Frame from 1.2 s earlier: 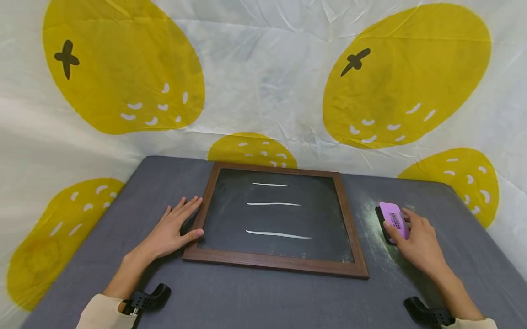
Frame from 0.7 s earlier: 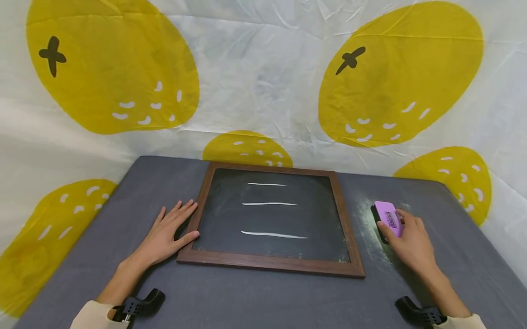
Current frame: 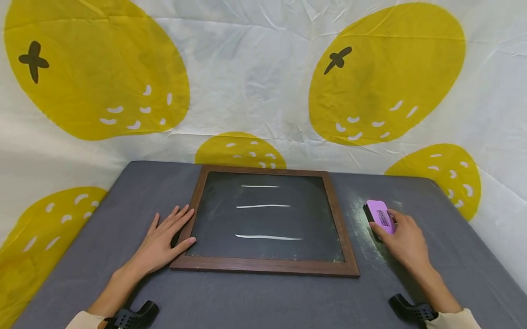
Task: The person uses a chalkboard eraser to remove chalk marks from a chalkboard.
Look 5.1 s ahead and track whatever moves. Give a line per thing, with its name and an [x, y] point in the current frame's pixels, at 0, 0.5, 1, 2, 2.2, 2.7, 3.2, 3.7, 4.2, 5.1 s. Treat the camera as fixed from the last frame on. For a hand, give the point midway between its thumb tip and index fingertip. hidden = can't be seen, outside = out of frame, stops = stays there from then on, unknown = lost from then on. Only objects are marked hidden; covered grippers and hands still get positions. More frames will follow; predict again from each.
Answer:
purple chalkboard eraser: [379, 220] [374, 207] [328, 188] [294, 182] [294, 182] [286, 181] [272, 180] [259, 181] [249, 182] [270, 181]
right hand: [388, 219] [383, 206] [336, 188] [302, 183] [301, 183] [293, 183] [279, 182] [266, 183] [255, 184] [277, 181]

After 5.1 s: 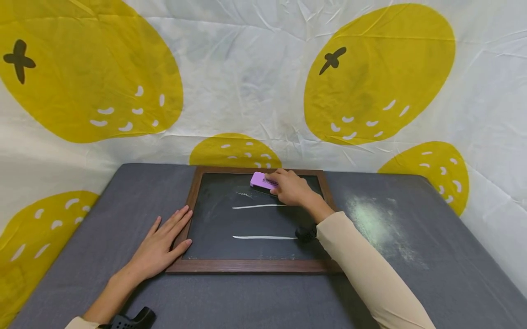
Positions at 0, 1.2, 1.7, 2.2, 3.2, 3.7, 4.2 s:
purple chalkboard eraser: [265, 183] [280, 184] [272, 182] [255, 182] [244, 192] [270, 190] [299, 193]
right hand: [273, 183] [286, 187] [278, 186] [262, 187] [251, 193] [277, 188] [306, 194]

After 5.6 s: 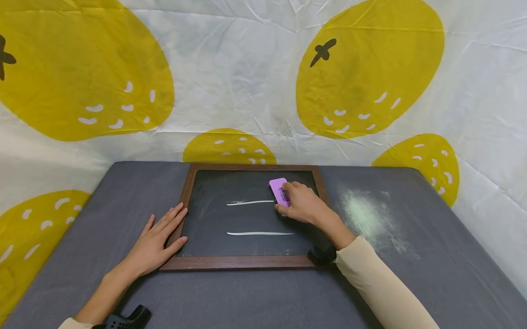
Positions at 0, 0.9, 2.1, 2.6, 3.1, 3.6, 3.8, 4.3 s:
purple chalkboard eraser: [280, 194] [254, 190] [232, 192] [235, 195] [250, 193] [272, 189] [279, 189] [281, 190]
right hand: [285, 200] [259, 194] [238, 196] [243, 199] [257, 196] [280, 192] [286, 191] [288, 196]

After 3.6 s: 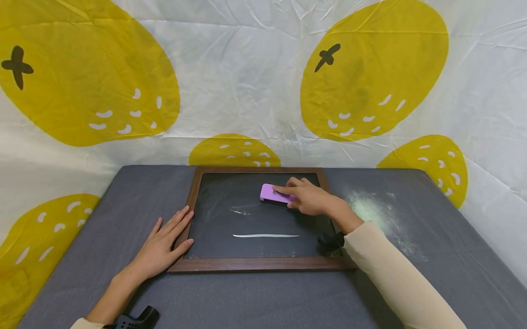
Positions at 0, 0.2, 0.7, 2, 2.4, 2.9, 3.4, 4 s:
purple chalkboard eraser: [278, 195] [284, 194] [287, 195] [259, 196] [241, 195] [232, 203] [241, 213] [289, 205]
right hand: [285, 197] [292, 196] [294, 201] [264, 202] [247, 202] [241, 208] [250, 215] [296, 209]

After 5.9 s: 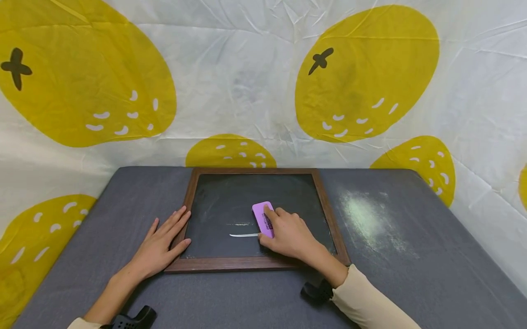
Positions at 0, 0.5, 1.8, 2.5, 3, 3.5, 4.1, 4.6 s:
purple chalkboard eraser: [265, 220] [249, 220] [225, 227] [246, 231] [270, 225] [294, 221] [299, 221] [291, 223]
right hand: [267, 223] [251, 222] [232, 229] [254, 234] [278, 228] [301, 225] [307, 228] [298, 231]

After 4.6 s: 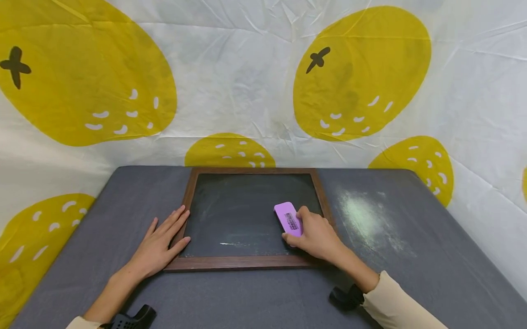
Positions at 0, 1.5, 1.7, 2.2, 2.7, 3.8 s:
purple chalkboard eraser: [289, 221] [237, 224] [232, 226] [227, 237] [236, 245] [312, 243]
right hand: [296, 229] [244, 230] [238, 230] [234, 239] [244, 247] [320, 245]

